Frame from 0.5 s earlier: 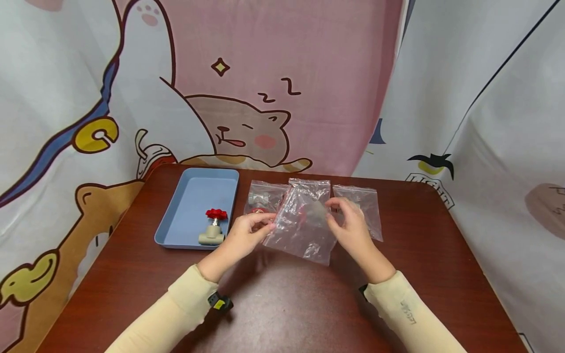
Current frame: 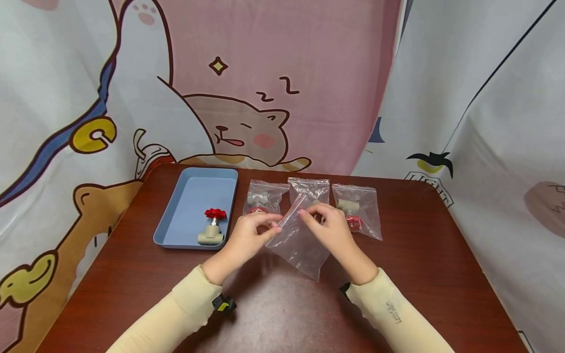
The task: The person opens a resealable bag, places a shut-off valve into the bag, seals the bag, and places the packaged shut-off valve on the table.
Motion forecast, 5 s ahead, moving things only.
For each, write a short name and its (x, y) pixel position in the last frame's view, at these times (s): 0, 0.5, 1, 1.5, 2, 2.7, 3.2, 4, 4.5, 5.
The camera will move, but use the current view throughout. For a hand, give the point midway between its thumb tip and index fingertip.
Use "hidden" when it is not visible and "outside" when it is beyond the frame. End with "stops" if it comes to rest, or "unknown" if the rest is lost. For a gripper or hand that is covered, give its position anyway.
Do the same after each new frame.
left hand: (288, 224) (291, 229) (291, 227) (291, 229) (277, 221) (276, 218) (271, 215) (268, 213) (281, 220) (283, 228)

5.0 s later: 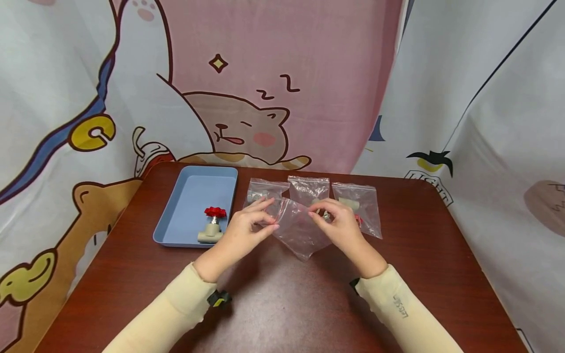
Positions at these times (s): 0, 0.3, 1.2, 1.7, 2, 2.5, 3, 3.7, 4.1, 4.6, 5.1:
beige shut-off valve with red handwheel: (212, 226) (212, 226) (212, 226) (213, 226) (213, 226) (214, 223) (211, 209) (223, 199) (242, 200) (258, 203) (255, 200)
left hand: (284, 226) (286, 226) (216, 204) (214, 220) (220, 229) (218, 227) (213, 210) (224, 193) (240, 196) (256, 201) (256, 200)

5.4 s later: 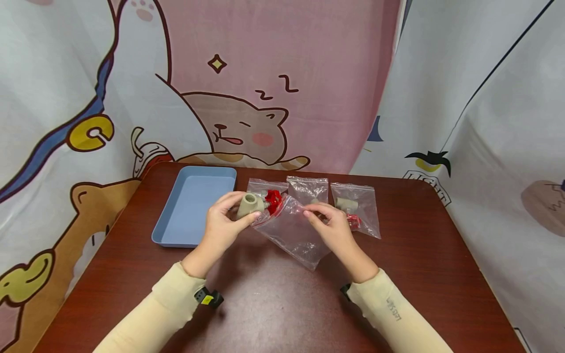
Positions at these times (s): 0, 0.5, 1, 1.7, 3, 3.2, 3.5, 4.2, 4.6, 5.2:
beige shut-off valve with red handwheel: (260, 205) (267, 211) (270, 214) (276, 221) (278, 229) (279, 231) (281, 231) (286, 238) (291, 239) (291, 244)
left hand: (261, 205) (270, 212) (273, 216) (277, 220) (285, 229) (288, 230) (290, 229) (294, 233) (286, 226) (283, 226)
right hand: (310, 211) (307, 211) (302, 210) (299, 209) (292, 217) (295, 217) (301, 214) (305, 211) (309, 210) (306, 217)

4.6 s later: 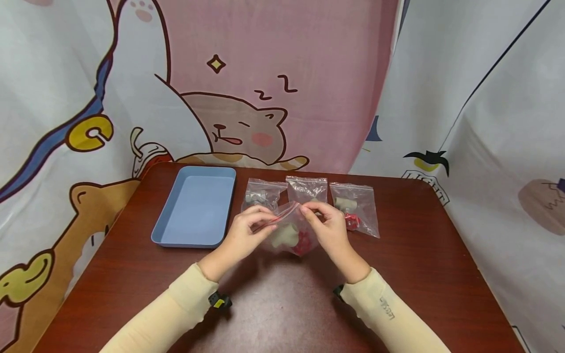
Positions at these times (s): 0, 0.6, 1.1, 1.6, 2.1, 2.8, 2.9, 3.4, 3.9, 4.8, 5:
left hand: (285, 225) (282, 226) (282, 226) (296, 219) stops
right hand: (308, 210) (305, 217) (303, 216) (300, 218) (300, 218) (297, 217) (298, 216) (307, 215) (311, 215) stops

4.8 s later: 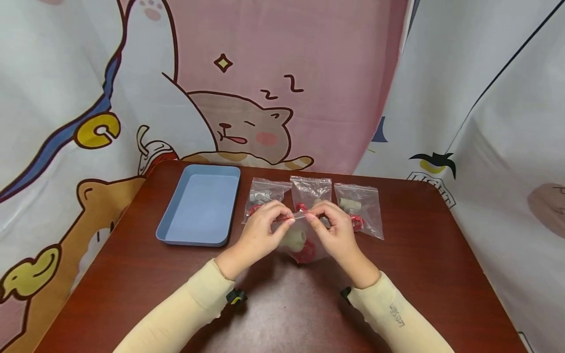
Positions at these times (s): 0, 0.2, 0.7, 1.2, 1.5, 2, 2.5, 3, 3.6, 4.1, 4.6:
clear resealable plastic bag: (302, 239) (302, 240) (305, 238) (309, 237) (310, 237) (313, 235) (316, 237) (320, 237) (359, 230) (399, 222) (415, 224)
beige shut-off valve with red handwheel: (298, 244) (299, 246) (301, 243) (305, 243) (307, 244) (309, 242) (312, 245) (316, 246) (352, 238) (387, 230) (406, 229)
left hand: (300, 220) (300, 221) (296, 222) (292, 223) (288, 224) (285, 226) (285, 227) (287, 226) (228, 204) (176, 209) (166, 217)
right hand: (313, 218) (317, 219) (320, 217) (330, 216) (336, 215) (341, 215) (345, 216) (345, 216) (381, 206) (428, 197) (442, 195)

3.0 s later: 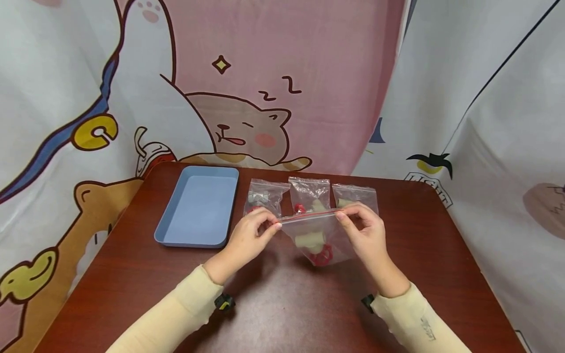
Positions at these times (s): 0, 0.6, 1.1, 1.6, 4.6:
clear resealable plastic bag: (319, 237) (357, 230) (396, 223) (413, 224) hidden
beige shut-off valve with red handwheel: (314, 246) (350, 238) (385, 230) (404, 230) hidden
left hand: (286, 226) (227, 205) (174, 211) (164, 219) unknown
right hand: (343, 216) (379, 207) (425, 197) (439, 195) unknown

